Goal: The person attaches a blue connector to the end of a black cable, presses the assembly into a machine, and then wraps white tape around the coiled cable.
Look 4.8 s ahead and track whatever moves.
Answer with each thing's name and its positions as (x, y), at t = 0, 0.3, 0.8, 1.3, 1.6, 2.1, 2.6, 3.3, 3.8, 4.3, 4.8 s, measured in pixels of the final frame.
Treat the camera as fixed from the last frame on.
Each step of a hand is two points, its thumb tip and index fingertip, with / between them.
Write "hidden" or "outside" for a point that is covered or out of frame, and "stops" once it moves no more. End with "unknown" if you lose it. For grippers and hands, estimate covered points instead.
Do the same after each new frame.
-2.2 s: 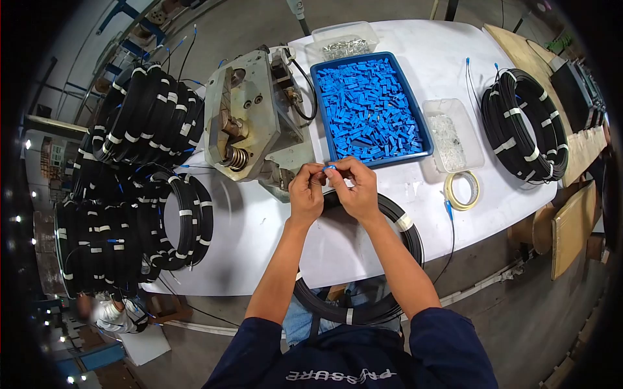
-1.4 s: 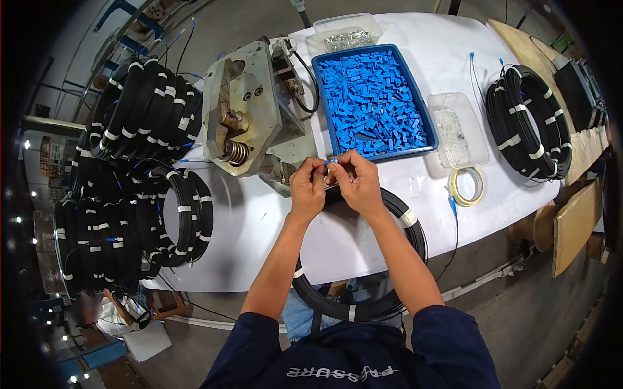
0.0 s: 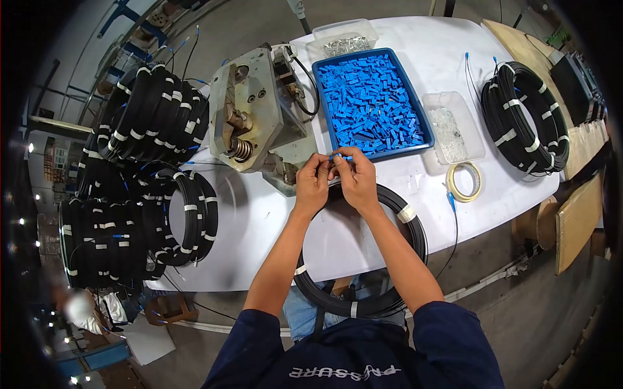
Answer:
right hand: (334, 158)/(334, 157) (342, 153)/(340, 150) (346, 150)/(338, 144) (349, 146)/(338, 140) (353, 145)/(340, 143) (347, 147)/(336, 147) (339, 153)/(335, 141) (330, 161)/(333, 159) (332, 157)/(335, 158) (330, 158)/(333, 160) (336, 151)/(337, 157)

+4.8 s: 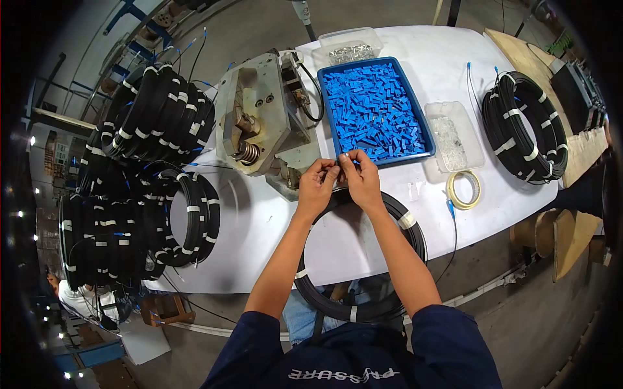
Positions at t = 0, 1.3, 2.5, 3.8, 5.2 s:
black cable coil with white tape bands: (360, 255) (356, 268) (351, 277) stops
small blue connector: (340, 161) (322, 183) (322, 187) stops
left hand: (336, 167)/(337, 166) (315, 194)/(316, 186) (317, 195)/(315, 193) (321, 198)/(317, 202) (318, 198)/(313, 196)
right hand: (340, 157)/(341, 163) (339, 166)/(338, 173) (327, 177)/(328, 187) stops

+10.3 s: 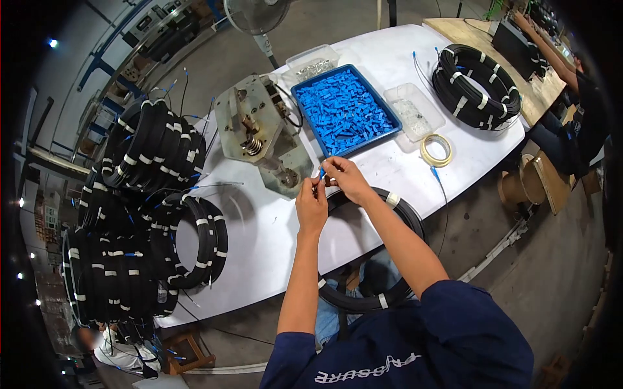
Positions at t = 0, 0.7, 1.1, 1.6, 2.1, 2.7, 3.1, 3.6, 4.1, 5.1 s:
black cable coil with white tape bands: (362, 249) (382, 233) (397, 206) (402, 191) (402, 192) (397, 203) stops
small blue connector: (322, 174) (382, 154) (406, 131) (411, 124) (410, 125) (408, 125) (406, 124) (402, 122) (398, 121) (394, 118)
left hand: (322, 180)/(318, 183) (377, 159)/(374, 157) (403, 135)/(402, 131) (406, 130)/(407, 123) (406, 128)/(407, 123) (404, 128)/(403, 123) (401, 128)/(401, 122) (398, 127)/(397, 121) (395, 126)/(394, 121) (389, 125)/(386, 119)
right hand: (324, 163)/(321, 169) (387, 149)/(382, 154) (411, 129)/(409, 129) (420, 122)/(418, 122) (419, 124)/(418, 125) (418, 126)/(417, 124) (416, 131)/(414, 129) (414, 131)/(409, 130) (411, 106)/(407, 104) (402, 112)/(397, 109)

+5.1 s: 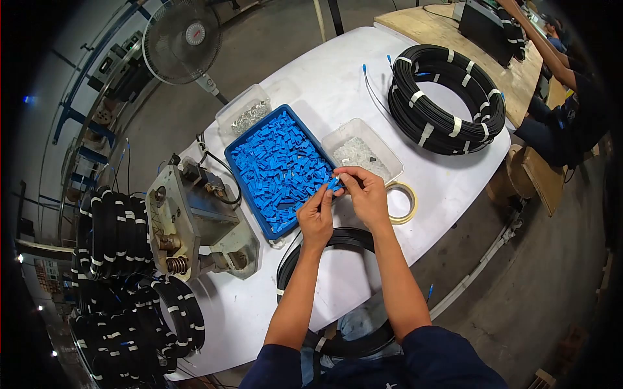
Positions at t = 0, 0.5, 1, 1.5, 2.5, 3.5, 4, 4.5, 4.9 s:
black cable coil with white tape bands: (342, 292) (341, 293) (341, 293) (340, 294) (339, 294) (324, 325) (300, 338) (301, 338) (294, 335)
small blue connector: (333, 183) (330, 183) (326, 183) (324, 184) (323, 185) (289, 241) (250, 268) (276, 270) (282, 278)
tiny clear plastic cap: (337, 176) (334, 177) (329, 175) (326, 177) (325, 179) (290, 235) (253, 260) (281, 264) hidden
left hand: (329, 193)/(326, 182) (328, 192)/(325, 182) (324, 192)/(325, 183) (323, 193)/(328, 186) (323, 193)/(327, 187) (310, 266)/(296, 249) (277, 309)/(248, 288) (265, 322)/(252, 309) (257, 316)/(245, 304)
right hand: (341, 176)/(334, 172) (340, 174)/(333, 170) (334, 181)/(330, 165) (328, 186)/(328, 171) (326, 187)/(326, 175) (292, 243)/(286, 230) (249, 266)/(250, 258) (279, 269)/(277, 261) (274, 289)/(275, 273)

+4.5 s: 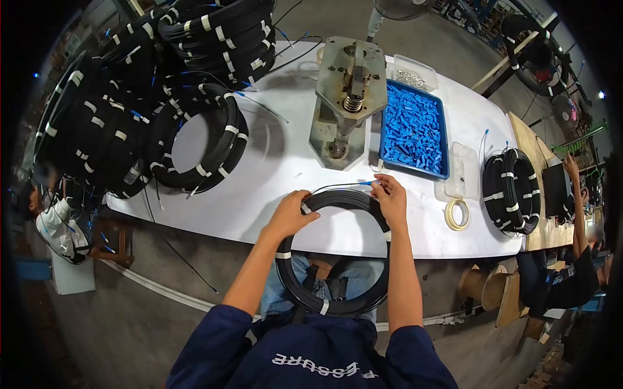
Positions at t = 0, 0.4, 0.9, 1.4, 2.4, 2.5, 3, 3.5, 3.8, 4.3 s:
black cable coil with white tape bands: (335, 253) (330, 246) (324, 244) (325, 244) (347, 223) (352, 209) (358, 196) (336, 192) (337, 191) (334, 182)
small blue connector: (367, 183) (370, 192) (379, 189) (368, 175) (319, 119) (306, 116) (304, 132) (272, 131) (269, 130) (247, 128)
tiny clear plastic cap: (377, 182) hidden hidden hidden hidden (322, 102) (315, 121) (282, 119) (278, 117) (251, 114)
left hand: (320, 215)/(312, 196) (316, 205)/(309, 187) (314, 199)/(303, 182) (316, 197)/(311, 178) (287, 190)/(282, 174) (285, 182)/(279, 165) (295, 177)/(288, 159) (274, 180)/(268, 163) (269, 178)/(263, 161) (269, 173)/(262, 163)
right hand: (372, 185)/(374, 178) (357, 194)/(363, 185) (366, 184)/(366, 181) (350, 205)/(374, 169) (390, 223)/(399, 190) (396, 212)/(404, 176) (381, 182)/(383, 156) (456, 207)/(470, 201) (451, 190)/(432, 172) (393, 189)/(411, 158)

